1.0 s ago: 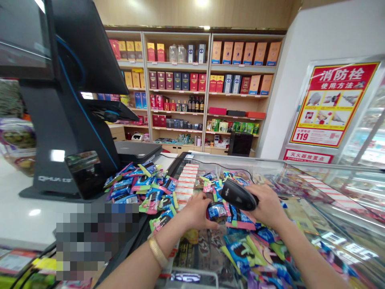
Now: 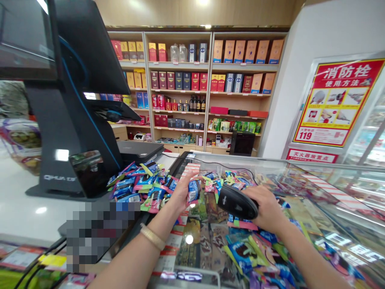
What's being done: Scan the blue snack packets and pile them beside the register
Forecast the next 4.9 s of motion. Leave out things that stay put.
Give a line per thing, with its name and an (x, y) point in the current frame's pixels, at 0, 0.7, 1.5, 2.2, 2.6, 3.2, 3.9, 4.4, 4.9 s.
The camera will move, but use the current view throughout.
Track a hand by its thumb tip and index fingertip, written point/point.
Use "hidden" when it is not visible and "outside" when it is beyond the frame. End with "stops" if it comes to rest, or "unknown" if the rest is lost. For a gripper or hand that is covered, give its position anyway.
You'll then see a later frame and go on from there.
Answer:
black handheld barcode scanner: (237, 203) (233, 207) (245, 191) (244, 191) (242, 191) (241, 193) (244, 189) (250, 183) (251, 183)
blue snack packet with pink ends: (192, 191) (193, 193) (177, 210) (166, 221) hidden hidden hidden hidden hidden
left hand: (193, 169)/(199, 173) (199, 173)/(201, 179) (200, 197)/(201, 183) (220, 200)/(221, 189) (203, 180)/(208, 183) (202, 179)/(211, 184) (172, 191)/(171, 185) (211, 172)/(213, 170) (223, 175)/(222, 177)
right hand: (241, 207)/(238, 200) (235, 214)/(234, 203) (250, 195)/(247, 189) (249, 196)/(246, 188) (245, 197)/(244, 189) (243, 199)/(242, 191) (250, 195)/(246, 188) (256, 190)/(252, 184) (256, 189)/(255, 182)

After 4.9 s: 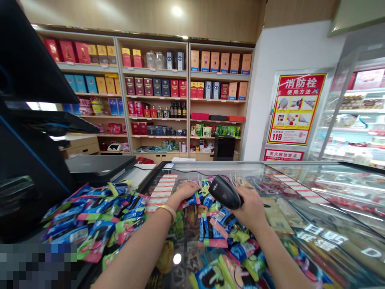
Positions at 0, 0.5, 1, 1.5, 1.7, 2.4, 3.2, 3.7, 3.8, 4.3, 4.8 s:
black handheld barcode scanner: (226, 193) (221, 195) (221, 196) (216, 207) (213, 210) (215, 207) (216, 205) (217, 205) (215, 208) (208, 215) (214, 208)
blue snack packet with green ends: (192, 199) (192, 220) (186, 222) (175, 214) (176, 211) (121, 261) (121, 261) hidden hidden hidden hidden
blue snack packet with pink ends: hidden hidden (192, 235) (192, 235) (192, 235) (192, 235) (194, 231) (169, 202) (171, 201) (170, 201) (149, 189)
left hand: (201, 186)/(200, 189) (195, 205)/(201, 206) (178, 234)/(186, 209) (171, 224)/(180, 202) (170, 220)/(181, 197) (143, 209)/(138, 202) (191, 250)/(200, 217) (167, 199)/(179, 195) (166, 197)/(178, 195) (178, 211)/(179, 195) (158, 192)/(152, 177)
right hand: (230, 200)/(229, 193) (229, 202)/(226, 195) (227, 203)/(225, 196) (221, 213)/(218, 207) (217, 217)/(215, 211) (220, 213)/(218, 207) (220, 212)/(218, 204) (220, 212)/(218, 204) (217, 215)/(215, 206) (216, 220)/(208, 214) (215, 216)/(215, 206)

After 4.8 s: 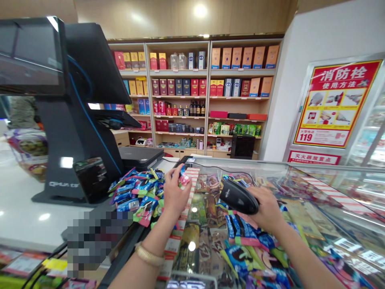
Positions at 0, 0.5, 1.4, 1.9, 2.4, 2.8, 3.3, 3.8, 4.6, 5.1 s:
black handheld barcode scanner: (239, 197) (247, 190) (246, 189) (250, 188) (239, 196) (242, 195) (248, 188) (251, 185) (251, 186) (234, 201)
blue snack packet with green ends: (236, 258) (236, 258) (218, 210) (211, 189) (208, 185) (180, 171) hidden hidden hidden hidden
blue snack packet with pink ends: hidden hidden hidden hidden hidden hidden hidden (260, 265) (212, 188) (204, 185)
right hand: (240, 204)/(239, 196) (251, 196)/(249, 190) (251, 196)/(249, 189) (253, 195)/(250, 189) (241, 203)/(240, 195) (248, 201)/(243, 194) (253, 195)/(250, 188) (254, 193)/(253, 186) (254, 194)/(252, 187) (240, 207)/(236, 198)

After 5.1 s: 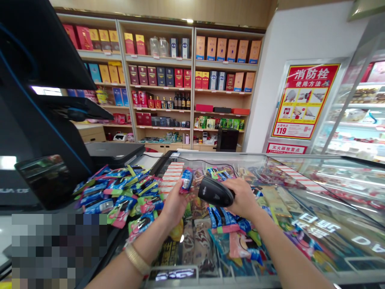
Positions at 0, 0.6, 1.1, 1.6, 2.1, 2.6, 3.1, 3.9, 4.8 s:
black handheld barcode scanner: (215, 193) (221, 185) (226, 181) (225, 181) (228, 181) (222, 187) (221, 187) (227, 180) (226, 182)
blue snack packet with pink ends: (186, 180) (190, 186) (179, 198) (168, 211) (168, 211) hidden hidden hidden hidden
blue snack packet with pink ends: (215, 218) (215, 218) (215, 218) (216, 217) (208, 200) (188, 185) (191, 190) hidden (169, 213)
left hand: (183, 180)/(188, 179) (188, 190)/(193, 179) (190, 199)/(187, 200) (223, 232)/(222, 204) (210, 208)/(206, 188) (185, 189)/(187, 173) (187, 183)/(188, 176) (197, 199)/(201, 194) (219, 229)/(215, 206)
right hand: (221, 198)/(217, 190) (225, 192)/(223, 185) (231, 187)/(229, 182) (231, 187)/(228, 181) (232, 187)/(230, 182) (229, 193)/(225, 188) (227, 194)/(224, 189) (232, 186)/(230, 181) (232, 188)/(228, 182)

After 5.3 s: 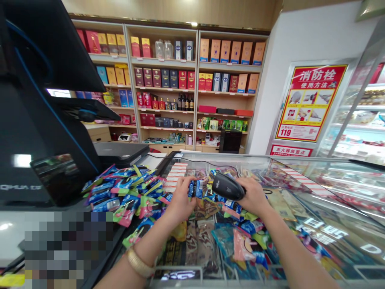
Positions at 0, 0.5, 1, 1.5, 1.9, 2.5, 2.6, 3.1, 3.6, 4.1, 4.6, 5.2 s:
black handheld barcode scanner: (228, 187) (225, 191) (227, 187) (229, 184) (229, 185) (229, 185) (227, 188) (216, 206) (222, 194) (228, 187) stops
blue snack packet with pink ends: (196, 189) (194, 187) (178, 190) (170, 198) (170, 198) hidden hidden hidden hidden hidden hidden hidden
blue snack packet with green ends: hidden hidden hidden (213, 194) (210, 193) (190, 189) (190, 188) (189, 192) (174, 186) (169, 189) (162, 192) (162, 192)
left hand: (190, 200)/(198, 181) (192, 197)/(194, 178) (179, 190)/(177, 186) (202, 207)/(209, 199) (204, 203)/(206, 205) (186, 180)/(185, 184) (184, 179)/(183, 183) (182, 183)/(182, 185) (169, 174)/(171, 174) (178, 179)/(182, 175) (211, 207)/(211, 194) (206, 210)/(213, 200)
right hand: (234, 193)/(230, 187) (231, 196)/(227, 192) (234, 194)/(230, 189) (236, 190)/(232, 184) (236, 191)/(231, 185) (236, 192)/(231, 186) (234, 194)/(229, 189) (224, 207)/(218, 201) (230, 199)/(224, 192) (236, 193)/(230, 186) stops

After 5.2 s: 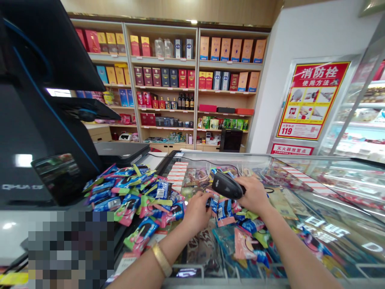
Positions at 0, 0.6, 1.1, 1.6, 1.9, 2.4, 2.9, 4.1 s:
blue snack packet with pink ends: (211, 204) (199, 186) (199, 183) (162, 174) (158, 178) stops
blue snack packet with pink ends: (224, 211) (224, 211) (224, 211) (224, 211) (224, 211) (222, 207) (202, 186) (203, 194)
left hand: (207, 209)/(214, 199) (195, 193)/(200, 182) (199, 189)/(196, 181) (165, 176)/(163, 172) (205, 198)/(210, 184) (217, 215)/(226, 205) (201, 185)/(196, 179) (200, 193)/(202, 189)

